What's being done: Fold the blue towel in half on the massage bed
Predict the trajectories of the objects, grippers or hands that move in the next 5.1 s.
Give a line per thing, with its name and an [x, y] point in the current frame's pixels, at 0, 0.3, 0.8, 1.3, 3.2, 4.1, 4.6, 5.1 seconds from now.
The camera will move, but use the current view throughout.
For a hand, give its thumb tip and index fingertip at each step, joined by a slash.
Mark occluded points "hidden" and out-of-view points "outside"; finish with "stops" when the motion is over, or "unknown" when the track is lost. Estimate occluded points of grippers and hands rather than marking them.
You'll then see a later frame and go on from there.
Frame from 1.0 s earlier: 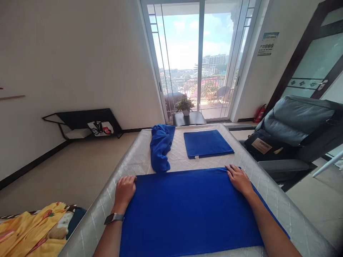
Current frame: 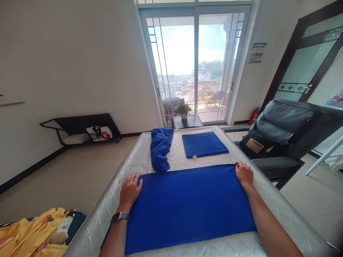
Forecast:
left hand: [142, 180]/[142, 173] [177, 181]/[178, 175] [161, 173]/[163, 171] [171, 160]/[170, 156] unknown
right hand: [237, 164]/[236, 164] [208, 176]/[205, 171] [201, 181]/[198, 173] [201, 181]/[197, 173] [229, 171]/[232, 164] [192, 177]/[192, 169] [232, 171]/[235, 164] [235, 171]/[235, 164]

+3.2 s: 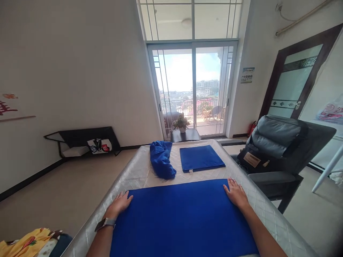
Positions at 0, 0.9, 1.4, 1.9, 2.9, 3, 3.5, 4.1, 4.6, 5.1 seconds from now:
right hand: [225, 186]/[228, 179] [187, 193]/[187, 184] [228, 186]/[231, 179] [231, 186]/[231, 179] [191, 192]/[191, 183] [199, 190]/[199, 182] [228, 187]/[231, 180] [229, 188]/[231, 180] [184, 215]/[183, 199] [226, 219]/[227, 204]

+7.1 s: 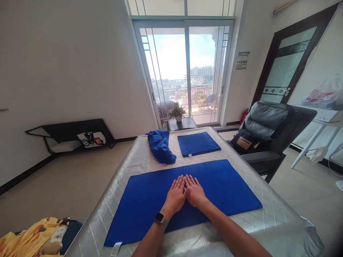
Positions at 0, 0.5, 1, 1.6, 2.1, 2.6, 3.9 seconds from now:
left hand: [188, 190]/[185, 179] [134, 205]/[137, 197] unknown
right hand: [184, 188]/[184, 178] [223, 177]/[225, 169] [210, 176]/[209, 168] [182, 176]/[182, 168] [222, 167]/[224, 160] [224, 167]/[226, 161] [182, 176]/[180, 168]

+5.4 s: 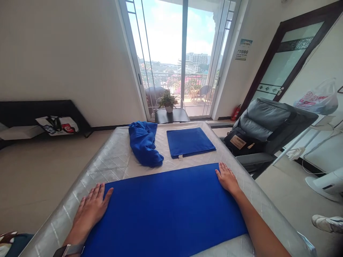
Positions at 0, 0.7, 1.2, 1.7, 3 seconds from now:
left hand: [106, 196]/[105, 186] [172, 183]/[171, 175] [174, 183]/[172, 173] [114, 191]/[110, 182] [175, 195]/[171, 182]
right hand: [217, 171]/[220, 164] [171, 185]/[170, 173] [169, 185]/[169, 173] [214, 171]/[217, 163] [169, 195]/[170, 181]

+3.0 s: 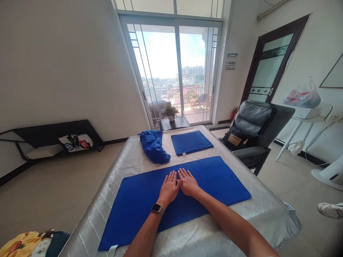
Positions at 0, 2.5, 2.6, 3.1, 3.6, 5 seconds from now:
right hand: [177, 181]/[177, 172] [234, 188]/[236, 179] [228, 186]/[229, 177] [187, 192]/[189, 180] [228, 181]/[229, 171] [209, 173]/[210, 164]

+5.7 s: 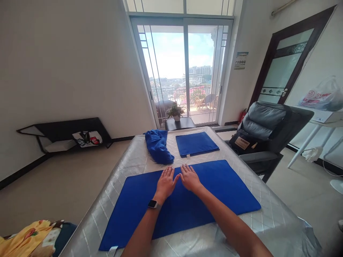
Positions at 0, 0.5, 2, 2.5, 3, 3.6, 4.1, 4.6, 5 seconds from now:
left hand: [177, 177]/[173, 169] [181, 176]/[178, 169] [147, 182]/[145, 175] [139, 188]/[144, 182] [140, 185]/[140, 179] [177, 176]/[175, 168] [135, 182]/[131, 176] stops
right hand: [182, 175]/[182, 167] [179, 176]/[179, 168] [207, 171]/[207, 164] [210, 170]/[210, 163] [218, 166]/[219, 161] [218, 167]/[219, 161] [219, 167]/[219, 161] [194, 169]/[194, 162] [187, 174]/[188, 166]

